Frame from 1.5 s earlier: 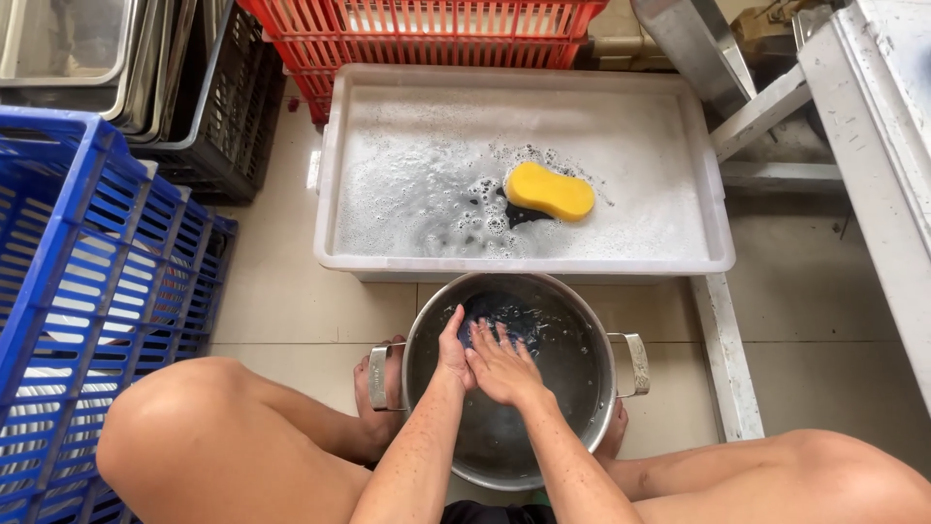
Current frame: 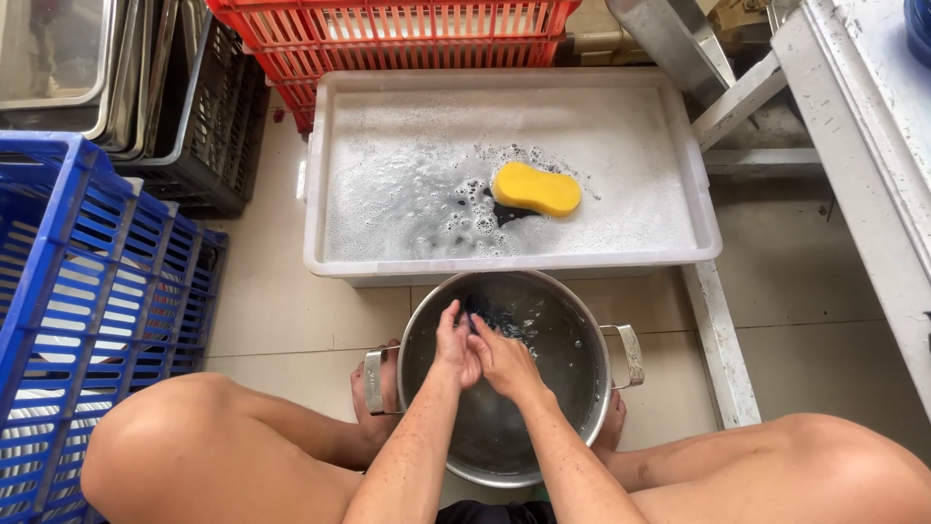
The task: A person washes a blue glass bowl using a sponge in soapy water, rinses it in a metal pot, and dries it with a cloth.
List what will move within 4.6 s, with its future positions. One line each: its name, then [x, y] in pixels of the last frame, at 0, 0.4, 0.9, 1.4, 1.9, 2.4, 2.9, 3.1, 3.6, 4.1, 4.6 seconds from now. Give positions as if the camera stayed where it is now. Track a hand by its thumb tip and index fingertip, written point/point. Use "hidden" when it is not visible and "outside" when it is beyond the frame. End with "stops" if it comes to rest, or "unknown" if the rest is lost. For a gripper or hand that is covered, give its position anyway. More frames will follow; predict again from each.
blue glass bowl: [477, 326] [501, 357] [508, 327] [499, 352] [500, 332] [500, 350] [486, 353] [499, 340] [486, 338] [478, 331] [488, 336]
left hand: [452, 296]/[467, 310] [502, 321]/[508, 299] [520, 343]/[506, 310] [495, 309]/[490, 313] [524, 339]/[532, 313] [501, 310]/[481, 321] [465, 321]/[468, 324] [461, 319]/[466, 323] [461, 315]/[467, 324] [451, 328]/[455, 329] [465, 320]/[466, 322]
right hand: [476, 339]/[474, 320] [518, 322]/[493, 333] [534, 314]/[509, 329] [533, 322]/[510, 330] [535, 318]/[516, 320] [531, 316]/[517, 330] [495, 310]/[503, 308] [474, 330]/[470, 311] [503, 315]/[510, 310] [476, 339]/[482, 312] [490, 319]/[495, 306]

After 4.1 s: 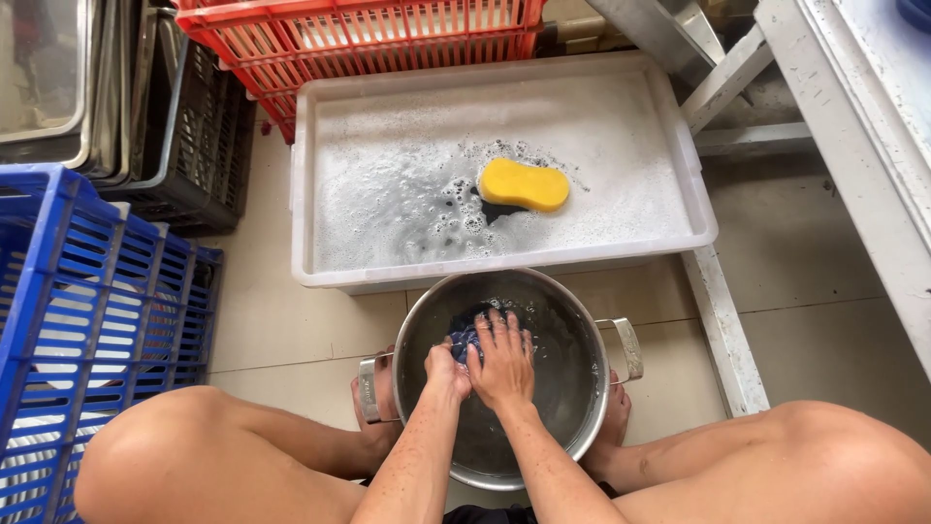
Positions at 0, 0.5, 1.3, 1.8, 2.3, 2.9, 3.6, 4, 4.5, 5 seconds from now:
blue glass bowl: [477, 338] [488, 342] [490, 339] [490, 330] [490, 342] [497, 325] [490, 340] [509, 346] [480, 326] [502, 338]
left hand: [450, 335]/[455, 336] [465, 325]/[466, 328] [455, 324]/[457, 326] [446, 332]/[447, 330] [462, 326]/[460, 330] [501, 334]/[492, 319] [469, 336]/[472, 330] [451, 316]/[489, 318] [461, 336]/[457, 328] [477, 322]/[493, 335]
right hand: [474, 346]/[479, 318] [488, 325]/[495, 311] [507, 310]/[516, 299] [467, 351]/[464, 320] [491, 322]/[497, 306] [498, 312]/[502, 295] [508, 332]/[520, 306] [470, 339]/[486, 311] [478, 362]/[477, 373] [478, 336]/[493, 315]

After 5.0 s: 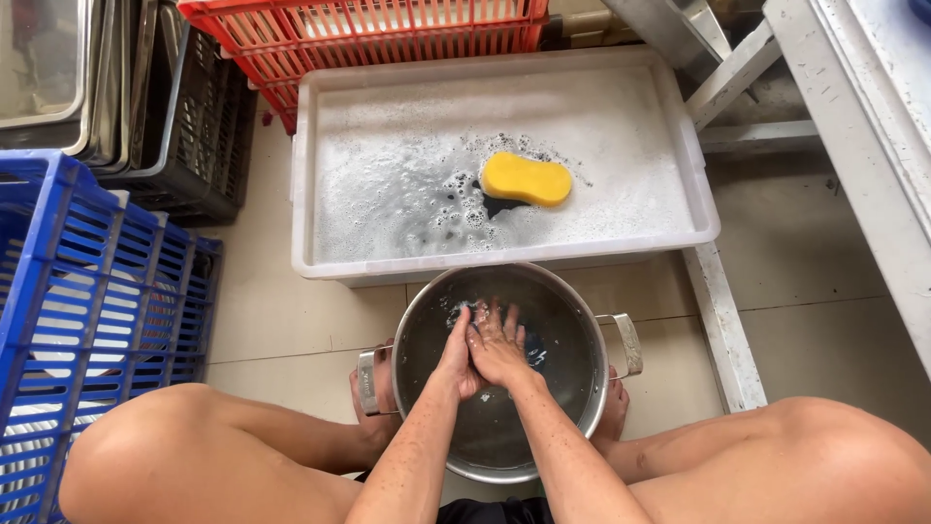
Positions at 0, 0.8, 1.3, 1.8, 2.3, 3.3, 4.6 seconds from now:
blue glass bowl: [492, 329] [470, 326] [493, 329] [468, 327] [502, 330] [502, 336] [480, 325]
left hand: [466, 313]/[483, 326] [454, 329]/[449, 322] [451, 304]/[470, 314] [453, 326]/[452, 317] [453, 295]/[474, 314] [447, 302]/[475, 318] [446, 289]/[466, 307]
right hand: [468, 327]/[483, 306] [471, 337]/[490, 316] [459, 342]/[456, 321] [475, 347]/[481, 321] [461, 333]/[460, 304] [456, 331]/[460, 307] [465, 333]/[466, 322]

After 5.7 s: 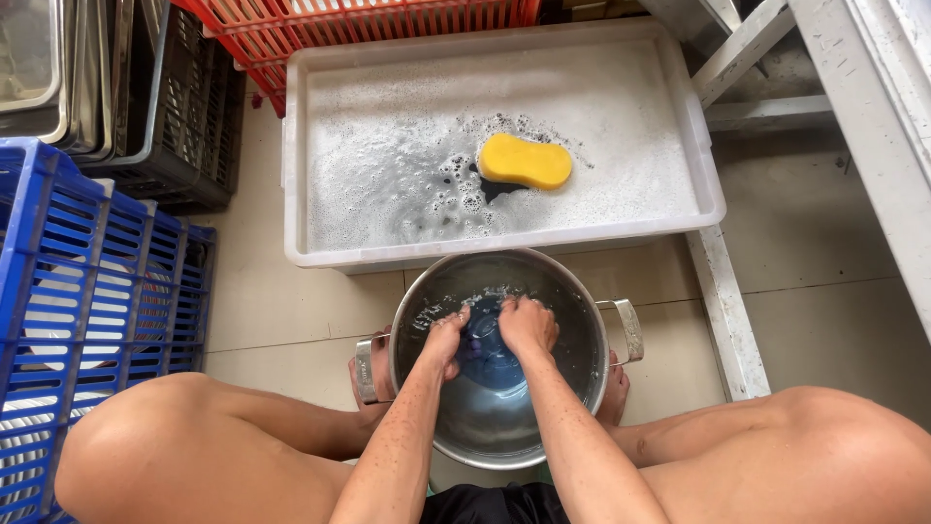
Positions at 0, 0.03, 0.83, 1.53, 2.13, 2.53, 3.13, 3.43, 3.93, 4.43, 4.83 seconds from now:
blue glass bowl: [487, 333] [487, 339] [486, 319] [474, 313] [482, 319] [477, 320] [489, 317] [493, 335] [491, 324] [492, 316] [502, 318]
left hand: [466, 308]/[472, 317] [467, 308]/[472, 316] [444, 299]/[452, 311] [444, 308]/[451, 308] [467, 311]/[469, 310] [439, 304]/[447, 309] [507, 315]/[511, 297] [489, 300]/[468, 301] [466, 301]/[473, 306] [479, 281]/[492, 293] [507, 321]/[489, 291]
right hand: [507, 295]/[512, 309] [503, 294]/[512, 306] [502, 297]/[514, 293] [482, 317]/[492, 288] [475, 316]/[479, 294] [496, 304]/[519, 294] [516, 303]/[505, 300] [517, 302]/[507, 316] [481, 313]/[487, 294] [490, 297]/[494, 280] [515, 301]/[507, 300]

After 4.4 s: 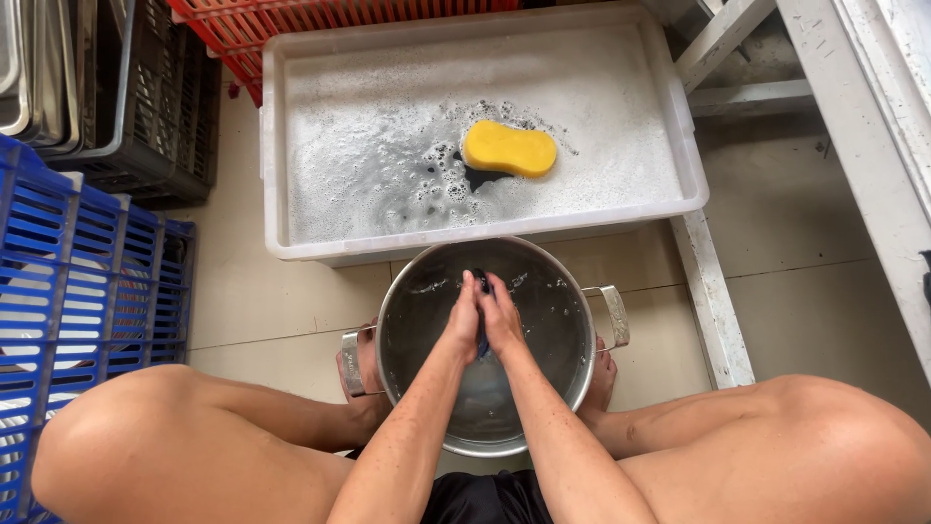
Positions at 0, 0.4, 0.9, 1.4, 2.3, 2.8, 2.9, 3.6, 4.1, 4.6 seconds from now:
blue glass bowl: [480, 309] [490, 311] [475, 314] [478, 324] [459, 292] [470, 306] [478, 317] [471, 291] [487, 314] [491, 310]
left hand: [467, 273]/[480, 286] [495, 313]/[477, 284] [459, 295]/[448, 285] [452, 294]/[473, 300] [442, 311]/[442, 295] [461, 305]/[462, 299] [462, 294]/[463, 300] [456, 305]/[449, 290] [458, 285]/[462, 299] [436, 275]/[482, 290]
right hand: [478, 290]/[481, 273] [503, 294]/[495, 293] [496, 298]/[495, 294] [478, 307]/[504, 280] [459, 333]/[459, 325] [467, 310]/[496, 286] [469, 300]/[490, 276] [464, 321]/[466, 315] [477, 308]/[503, 288] [452, 312]/[459, 288]

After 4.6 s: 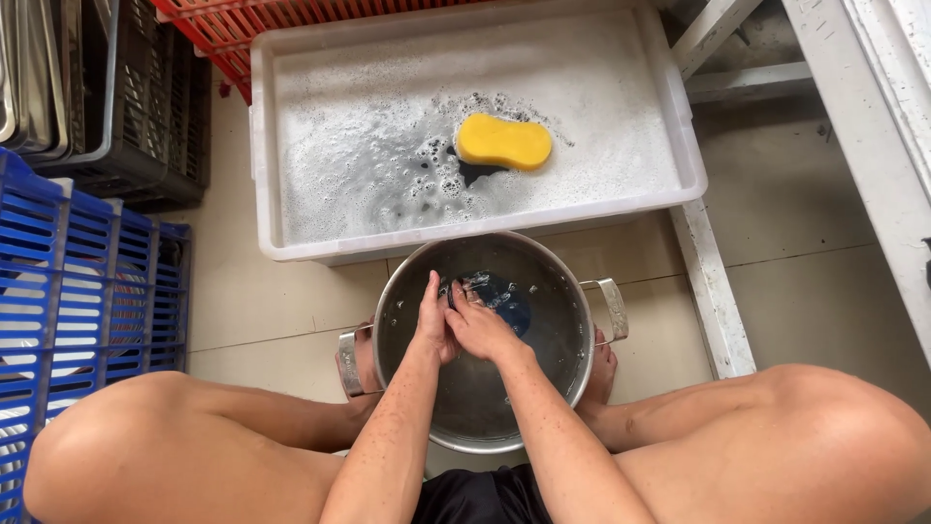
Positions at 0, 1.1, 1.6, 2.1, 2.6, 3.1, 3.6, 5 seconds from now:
blue glass bowl: [487, 306] [474, 328] [479, 320] [461, 302] [478, 301] [465, 281] [468, 294] [473, 300]
left hand: [431, 273]/[478, 286] [468, 291]/[453, 302] [453, 291]/[463, 296] [420, 290]/[433, 299] [471, 293]/[451, 284] [468, 286]/[470, 288] [455, 291]/[478, 297] [464, 292]/[478, 295]
right hand: [448, 309]/[456, 284] [480, 294]/[484, 302] [473, 280]/[482, 289] [469, 293]/[484, 271] [500, 274]/[502, 278] [448, 299]/[445, 287] [461, 306]/[492, 270] [460, 308]/[466, 282]

